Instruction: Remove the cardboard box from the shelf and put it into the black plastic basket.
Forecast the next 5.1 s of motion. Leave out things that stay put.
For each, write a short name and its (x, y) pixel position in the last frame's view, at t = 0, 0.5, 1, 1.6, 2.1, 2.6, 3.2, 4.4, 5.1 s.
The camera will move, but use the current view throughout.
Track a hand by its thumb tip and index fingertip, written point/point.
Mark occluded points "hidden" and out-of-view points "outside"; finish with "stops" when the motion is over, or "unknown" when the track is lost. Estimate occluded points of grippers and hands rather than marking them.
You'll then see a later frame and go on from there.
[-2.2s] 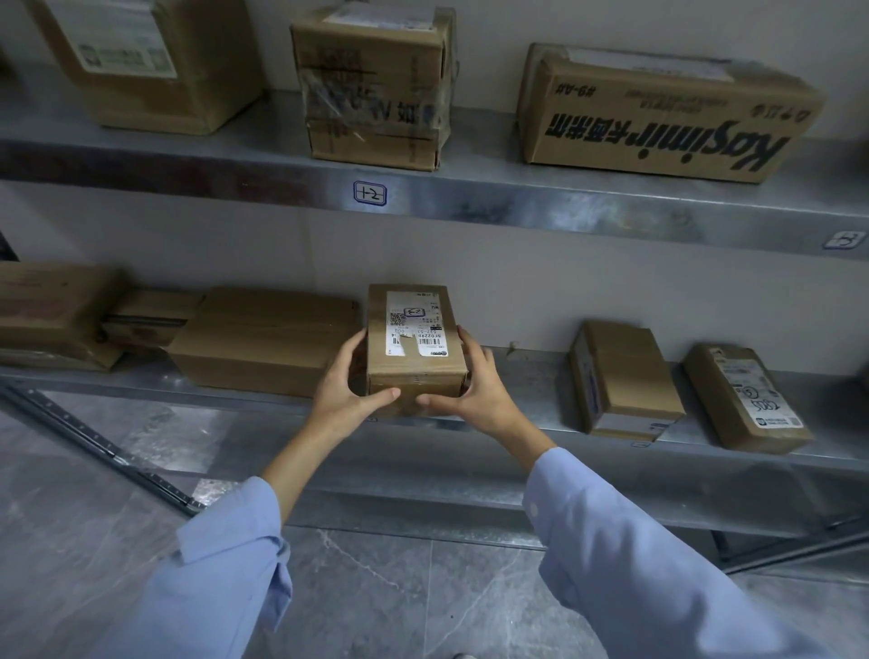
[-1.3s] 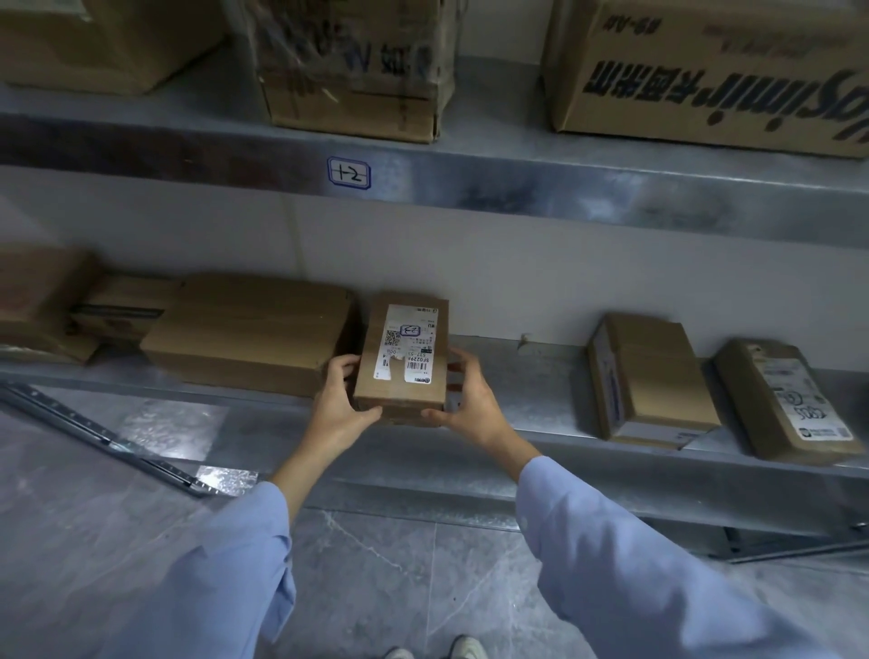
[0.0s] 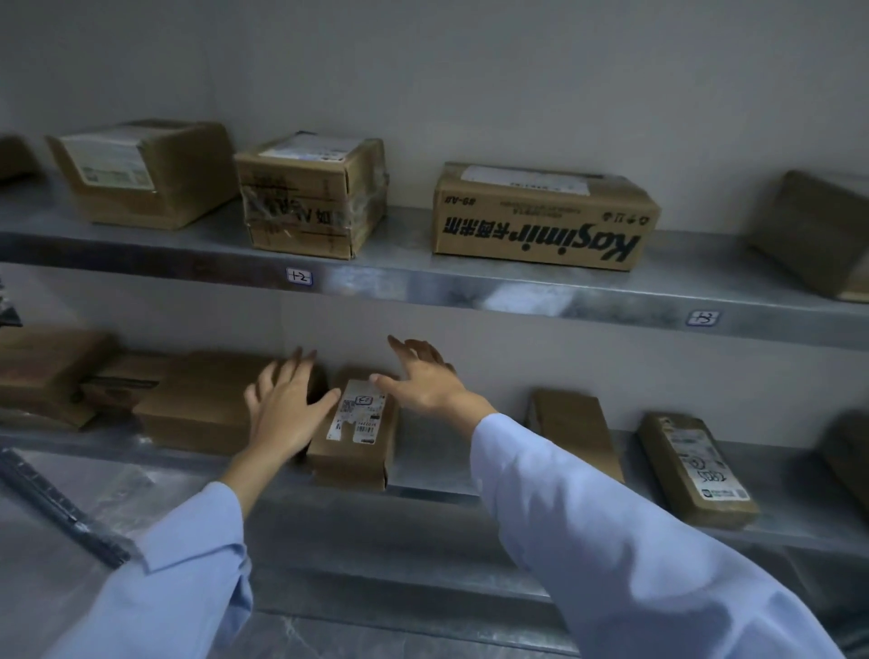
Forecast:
wide cardboard box with blue note and 1786 label: (210, 404) (210, 404) (210, 404) (221, 400) (222, 395) (217, 373) (206, 364) (206, 375) (203, 389)
left hand: (334, 385)/(310, 350) (295, 366)/(280, 325) (189, 394)/(180, 350) (175, 413)/(159, 378) (174, 415)/(151, 377) (164, 389)/(152, 354) (153, 382)/(145, 354) (148, 420)/(123, 375) (148, 435)/(126, 359)
right hand: (375, 374)/(391, 333) (320, 362)/(351, 320) (235, 414)/(292, 367) (263, 437)/(308, 386) (256, 432)/(311, 379) (254, 396)/(312, 360) (237, 379)/(288, 362) (249, 425)/(299, 373) (230, 464)/(321, 392)

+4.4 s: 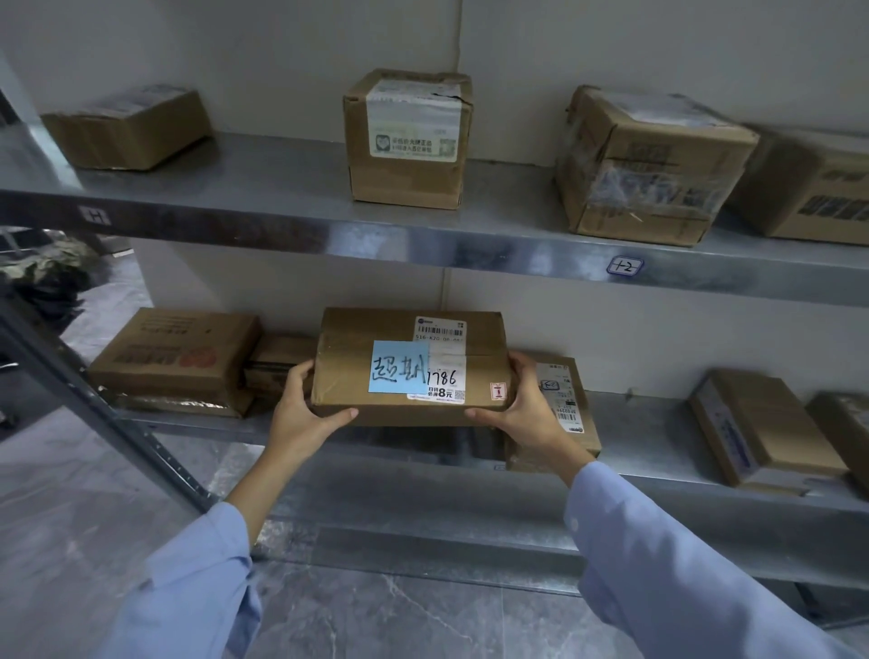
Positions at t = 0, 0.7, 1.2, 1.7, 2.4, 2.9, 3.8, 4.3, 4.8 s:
wide cardboard box with blue note and 1786 label: (411, 364) (452, 386) (701, 623) hidden hidden hidden hidden hidden hidden
left hand: (356, 412)/(318, 363) (388, 432)/(354, 351) (577, 599)/(579, 481) outside unknown
right hand: (469, 418)/(502, 359) (496, 465)/(578, 387) outside unknown

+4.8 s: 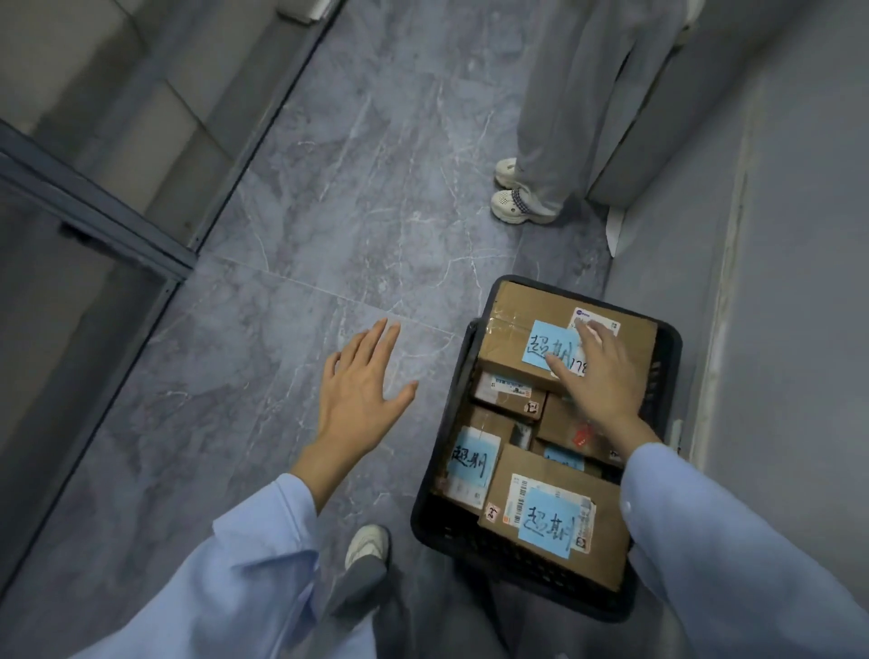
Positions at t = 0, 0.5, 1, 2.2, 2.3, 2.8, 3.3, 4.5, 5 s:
left hand: (413, 378)/(392, 322) (80, 429)/(4, 382) unknown
right hand: (548, 353)/(579, 319) (226, 347)/(239, 283) outside unknown

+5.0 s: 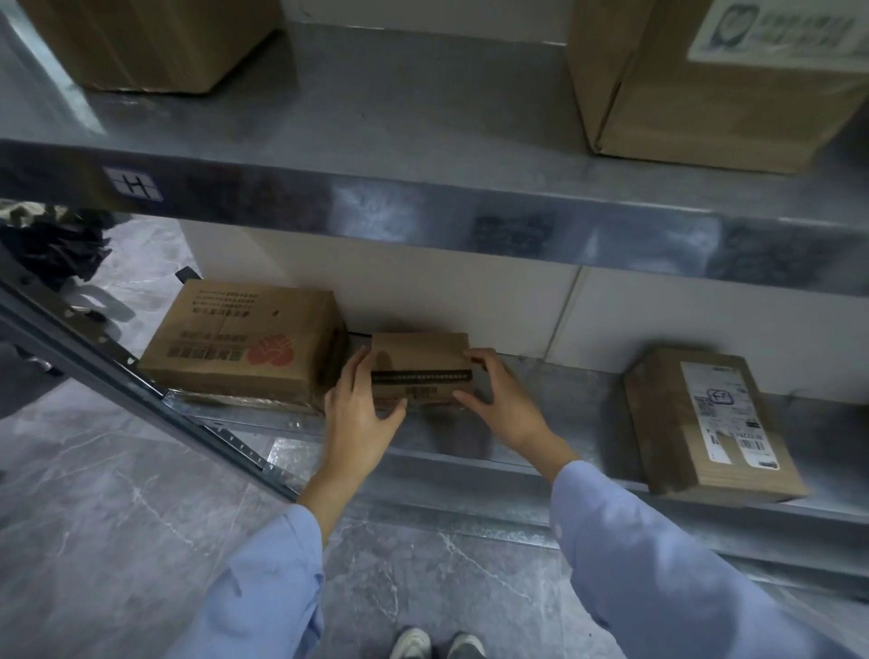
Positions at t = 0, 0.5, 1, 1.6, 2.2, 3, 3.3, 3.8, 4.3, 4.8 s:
cardboard box with red logo and blue note: (246, 344) (246, 344) (246, 344) (246, 344) (246, 344) (246, 344) (246, 344) (246, 344) (246, 344) (271, 342)
left hand: (403, 402)/(377, 353) (403, 390)/(369, 334) (402, 393)/(372, 350) (406, 401)/(376, 341) (399, 386)/(383, 340) (376, 374)/(356, 336) (328, 370)/(297, 329) (221, 364)/(185, 318) (235, 384)/(212, 336) (238, 378)/(208, 323)
right hand: (454, 391)/(466, 354) (445, 388)/(483, 331) (445, 383)/(477, 352) (449, 388)/(475, 336) (456, 386)/(477, 337) (465, 357)/(476, 332) (425, 358)/(447, 311) (320, 359)/(351, 301) (288, 385)/(323, 327) (310, 383)/(345, 325)

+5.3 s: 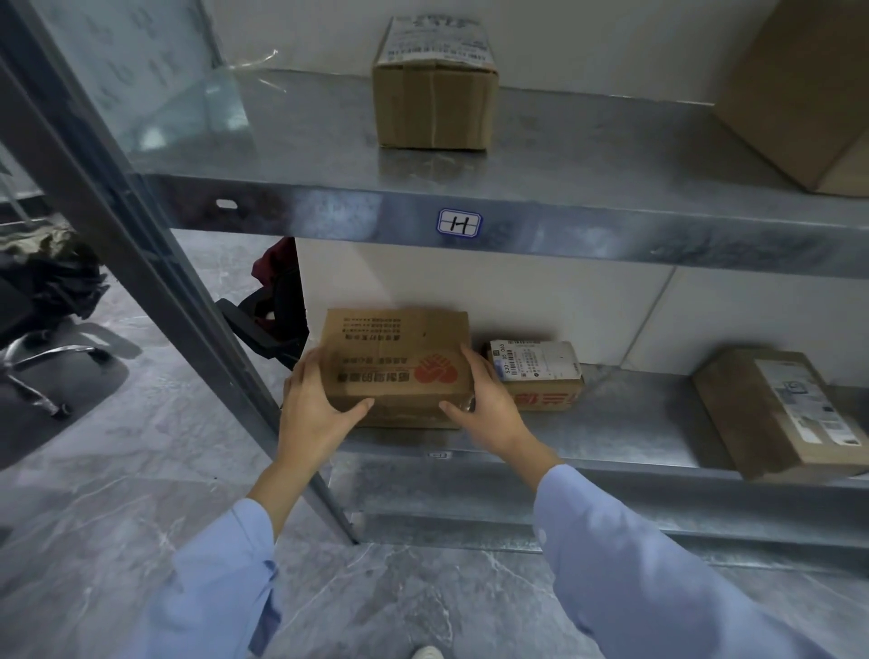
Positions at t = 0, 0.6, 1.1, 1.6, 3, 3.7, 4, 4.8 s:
cardboard box with red logo and blue note: (396, 365) (412, 364) (433, 371) (442, 362) (439, 364) (454, 365) (480, 398) (519, 481)
left hand: (371, 399)/(328, 342) (376, 422)/(314, 347) (396, 426)/(337, 348) (398, 430)/(336, 358) (389, 426)/(332, 354) (390, 408)/(350, 344) (409, 434)/(368, 368) (446, 501)/(399, 394)
right hand: (440, 400)/(464, 342) (457, 418)/(496, 325) (483, 414)/(524, 334) (490, 410)/(536, 330) (488, 419)/(532, 328) (538, 457)/(558, 354) (559, 486)/(589, 387) (585, 589)/(616, 467)

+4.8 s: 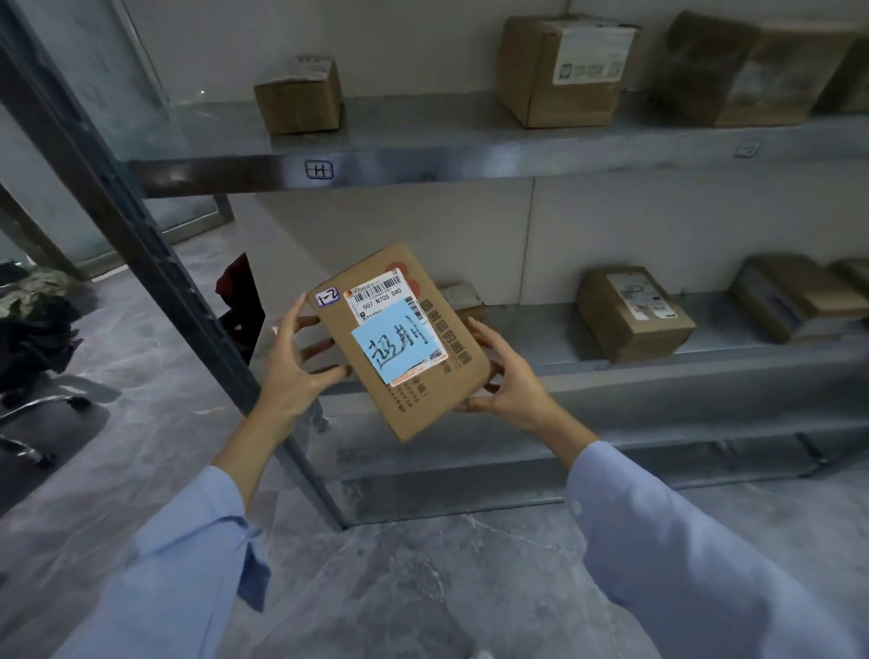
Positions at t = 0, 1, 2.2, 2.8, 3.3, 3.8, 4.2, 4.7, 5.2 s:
cardboard box with red logo and blue note: (398, 341) (781, 522) hidden hidden hidden hidden hidden outside outside
left hand: (354, 366)/(310, 296) outside/(701, 480) unknown
right hand: (455, 408)/(468, 329) outside unknown

